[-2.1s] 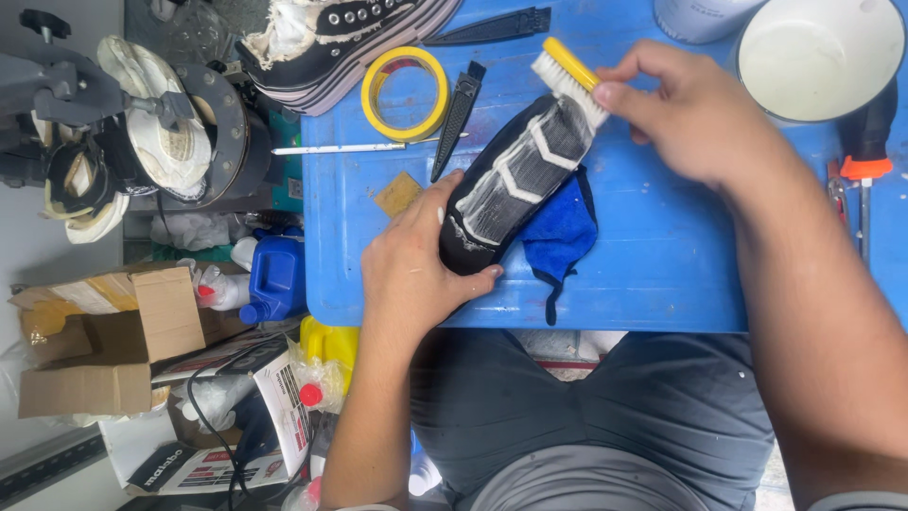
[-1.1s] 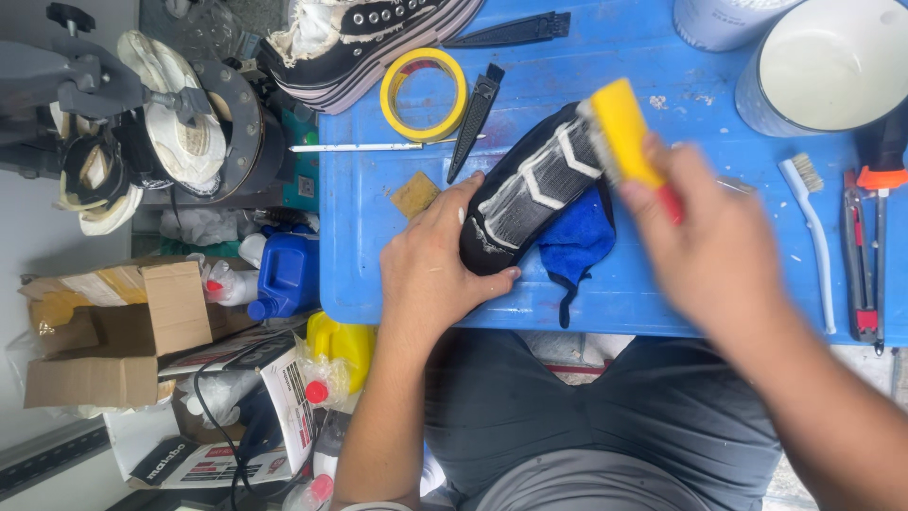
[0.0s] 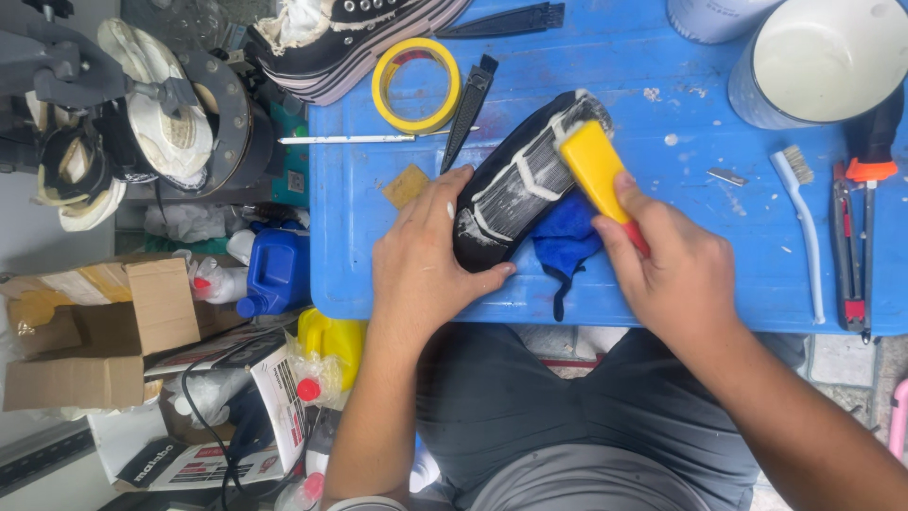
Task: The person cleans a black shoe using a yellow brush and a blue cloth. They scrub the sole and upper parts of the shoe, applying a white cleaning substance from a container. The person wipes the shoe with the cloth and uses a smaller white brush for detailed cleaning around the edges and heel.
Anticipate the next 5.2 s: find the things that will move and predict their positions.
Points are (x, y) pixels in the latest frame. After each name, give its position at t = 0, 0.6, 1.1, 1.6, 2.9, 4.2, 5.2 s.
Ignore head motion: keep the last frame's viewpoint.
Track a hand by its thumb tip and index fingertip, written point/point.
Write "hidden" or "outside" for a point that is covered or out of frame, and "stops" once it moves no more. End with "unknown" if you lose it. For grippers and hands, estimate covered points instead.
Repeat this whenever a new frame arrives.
black suede loafer with shoe tree: (525, 182) (520, 185) (474, 212) (511, 248) (528, 162) (512, 191) (516, 196)
yellow scrub brush with red handle: (602, 179) (645, 110) (636, 111) stops
blue and grey cloth: (565, 238) (565, 238) (678, 218) (658, 203) (489, 242) (487, 201) (555, 127)
left hand: (508, 272)/(465, 169) (500, 270)/(448, 180) (455, 303)/(397, 210) (479, 330)/(451, 224) (497, 250)/(441, 161) (510, 284)/(436, 157) (509, 277)/(449, 154)
right hand: (606, 223)/(629, 180) (657, 155)/(666, 120) (712, 187)/(712, 192) (679, 171)/(612, 137) (475, 247)/(477, 195) (493, 204)/(487, 163) (543, 131)/(556, 104)

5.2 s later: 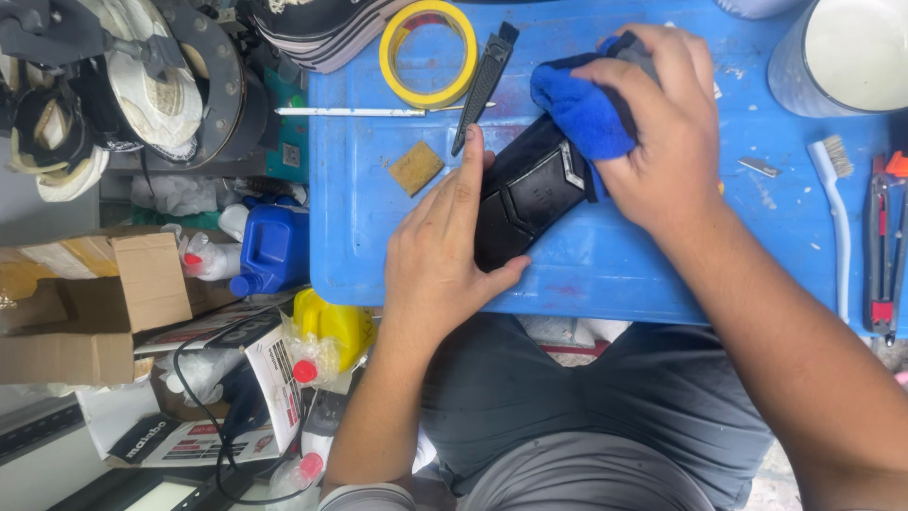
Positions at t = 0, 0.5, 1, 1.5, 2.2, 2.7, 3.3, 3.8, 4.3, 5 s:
black suede loafer with shoe tree: (536, 182) (543, 180) (535, 206) (530, 207) (538, 201) (534, 204) (534, 206) (540, 207) stops
blue and grey cloth: (589, 106) (584, 191) (621, 181) (602, 207) (685, 218) (623, 176) (585, 195) (646, 192) (612, 203) (625, 194)
left hand: (523, 267)/(469, 132) (523, 270)/(473, 130) (498, 286)/(495, 154) (519, 268)/(492, 175) (516, 265)/(486, 172) (517, 265)/(485, 175) (519, 267)/(487, 179) (522, 269)/(490, 176) (519, 271)/(492, 182) (521, 271)/(494, 182)
right hand: (570, 112)/(587, 81) (599, 219)/(578, 181) (608, 207)/(610, 147) (611, 231)/(592, 184) (685, 231)/(682, 175) (605, 166)/(599, 132) (594, 209)/(596, 168) (629, 167)/(670, 132) (599, 213)/(629, 186) (612, 207)/(635, 191)

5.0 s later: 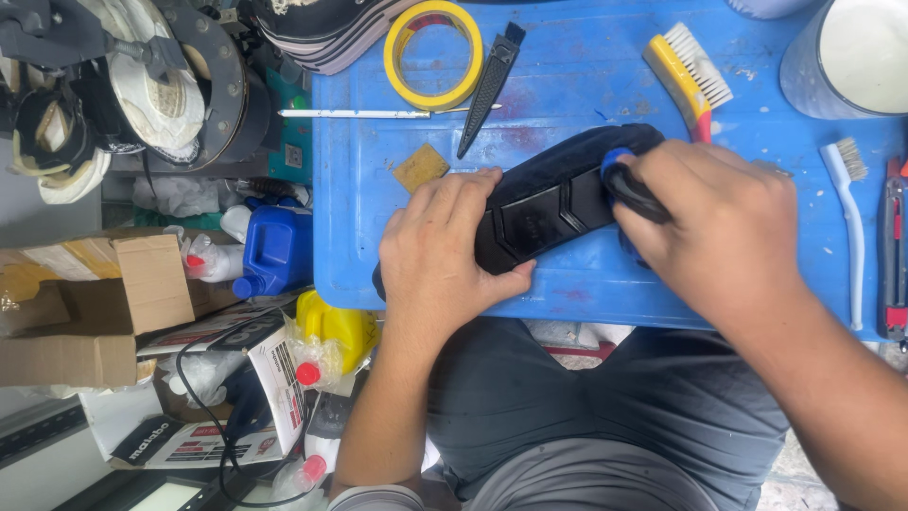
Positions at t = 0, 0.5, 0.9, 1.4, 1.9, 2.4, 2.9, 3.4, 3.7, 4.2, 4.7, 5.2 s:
black suede loafer with shoe tree: (542, 203) (547, 194) (539, 196) (539, 196) (533, 194) (544, 144) (474, 174) (448, 257) (448, 248) (460, 229) (413, 201) (456, 188)
blue and grey cloth: (630, 185) (632, 212) (563, 224) (664, 208) (597, 258) (593, 237) (584, 249) (550, 265) (602, 151) (570, 178) (556, 179) (641, 169)
left hand: (524, 265)/(495, 174) (526, 259)/(492, 168) (524, 261)/(493, 170) (531, 259)/(484, 165) (502, 175)/(488, 158) (538, 220)/(485, 106) (377, 168)/(480, 96) (384, 240)/(488, 191) (399, 251)/(493, 169) (425, 211)/(503, 168) (331, 199)/(403, 131) (373, 236)/(413, 155)
right hand: (617, 199)/(640, 181) (615, 218)/(627, 191) (569, 252)/(566, 205) (646, 194)/(678, 163) (576, 304)/(562, 253) (573, 289)/(608, 222) (613, 260)/(591, 209) (568, 261)/(538, 193) (656, 105)/(650, 78) (624, 181)/(612, 161) (622, 200)/(602, 184) (632, 226)/(616, 118)

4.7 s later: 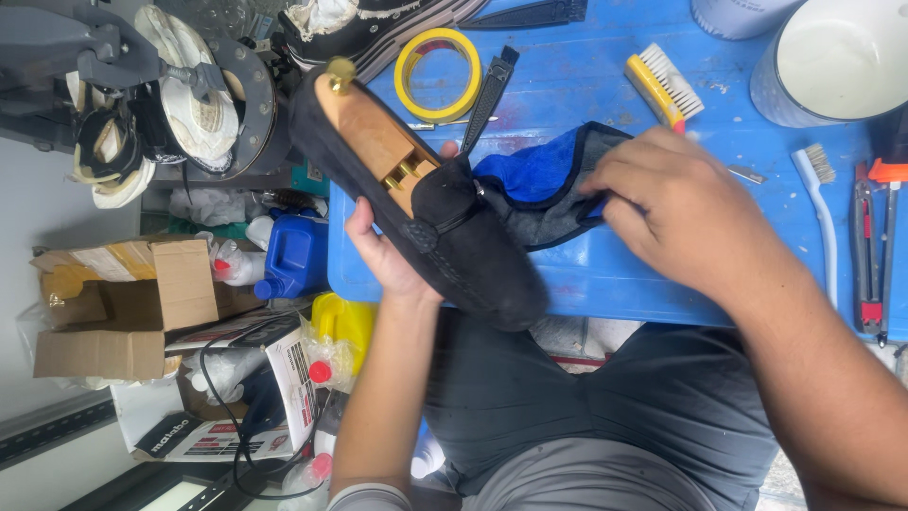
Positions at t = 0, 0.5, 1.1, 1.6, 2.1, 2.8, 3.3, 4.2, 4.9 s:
black suede loafer with shoe tree: (423, 202) (463, 192) (540, 199) (542, 216) (539, 204) (537, 207) (524, 198) (548, 184) (554, 191)
blue and grey cloth: (553, 185) (638, 174) stops
small white toothbrush-style brush: (824, 216) (824, 216) (824, 216) (824, 216) (824, 216) (866, 212) (798, 94) (578, 231) (873, 68)
left hand: (349, 197)/(416, 140) (386, 231)/(425, 161) (480, 305)/(419, 238) (498, 315)/(458, 254) (497, 305)/(448, 254) (500, 306)/(436, 238) (501, 304)/(412, 241) (509, 291)/(452, 240) (519, 302)/(467, 240)
right hand: (612, 203)/(593, 188) (615, 222)/(605, 128) (640, 146)/(651, 90) (739, 149)/(802, 83) (861, 97)/outside (896, 251)/(906, 240) (854, 99)/(860, 91) (631, 248)/(635, 249) (895, 95)/outside

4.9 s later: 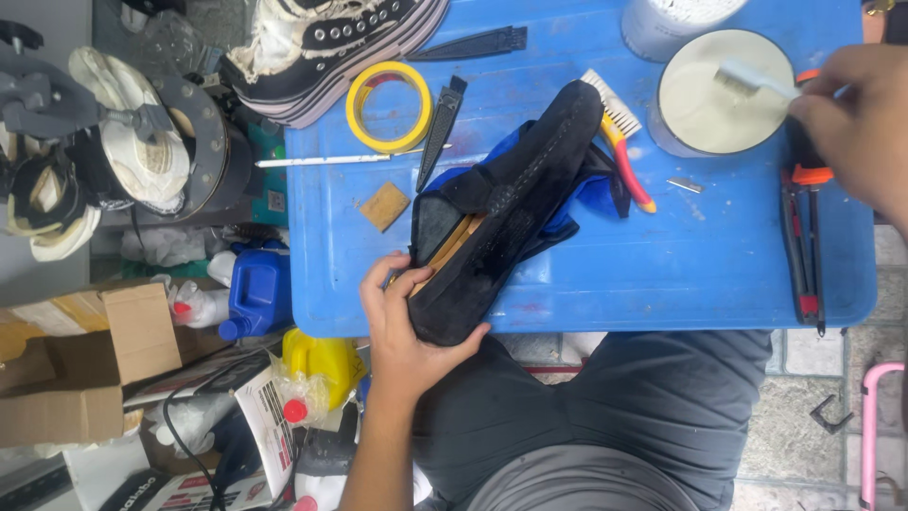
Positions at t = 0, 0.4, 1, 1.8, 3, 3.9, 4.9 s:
black suede loafer with shoe tree: (504, 216) (505, 211) (514, 209) (510, 206) (510, 207) (517, 190) (520, 188)
small white toothbrush-style brush: (766, 85) (743, 80) (602, 158) (615, 124) (748, 85) (557, 218) (512, 262)
left hand: (483, 324)/(425, 271) (483, 313)/(437, 246) (488, 308)/(449, 243) (490, 304)/(452, 241) (465, 216)/(445, 222) (488, 181)/(508, 131) (483, 183)/(503, 132)
right hand: (791, 104)/(807, 106) (759, 99)/(765, 97) (638, 187)/(656, 183) (639, 150)/(653, 152) (780, 106)/(788, 98) (590, 246)/(594, 239) (547, 285)/(547, 285)

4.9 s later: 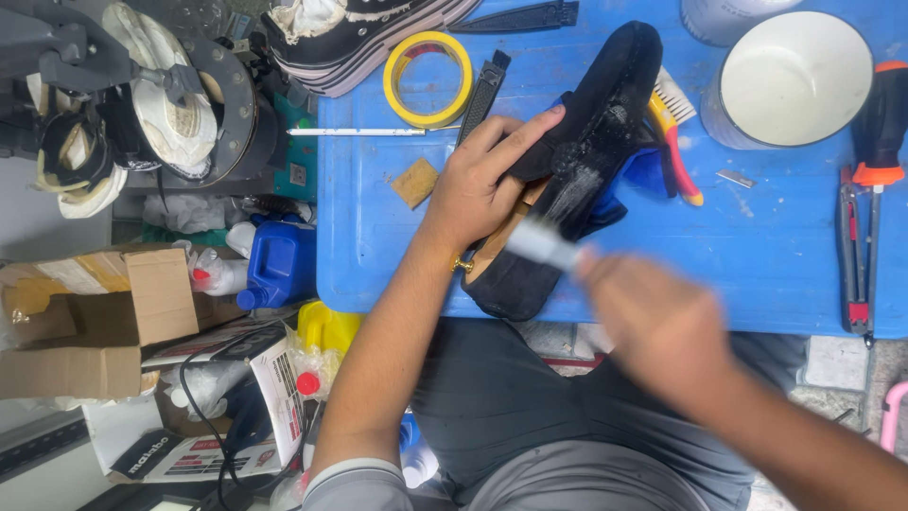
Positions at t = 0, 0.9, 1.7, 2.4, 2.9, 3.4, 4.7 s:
black suede loafer with shoe tree: (567, 173) (558, 156) (557, 155) (571, 164) (574, 160) (579, 160) (580, 168)
small white toothbrush-style brush: (556, 251) (806, 63) (554, 266) (601, 213) (624, 237) (807, 97) (587, 264)
left hand: (526, 166)/(557, 112) (515, 150)/(532, 94) (510, 151)/(527, 96) (525, 157)/(547, 105) (533, 154)/(552, 104) (542, 155)/(552, 99) (546, 162)/(552, 101)
right hand: (589, 278)/(589, 278) (816, 137)/(828, 141) (589, 257)/(608, 265) (622, 240)/(640, 248) (692, 277)/(696, 273) (849, 124)/(861, 118) (611, 285)/(629, 289)

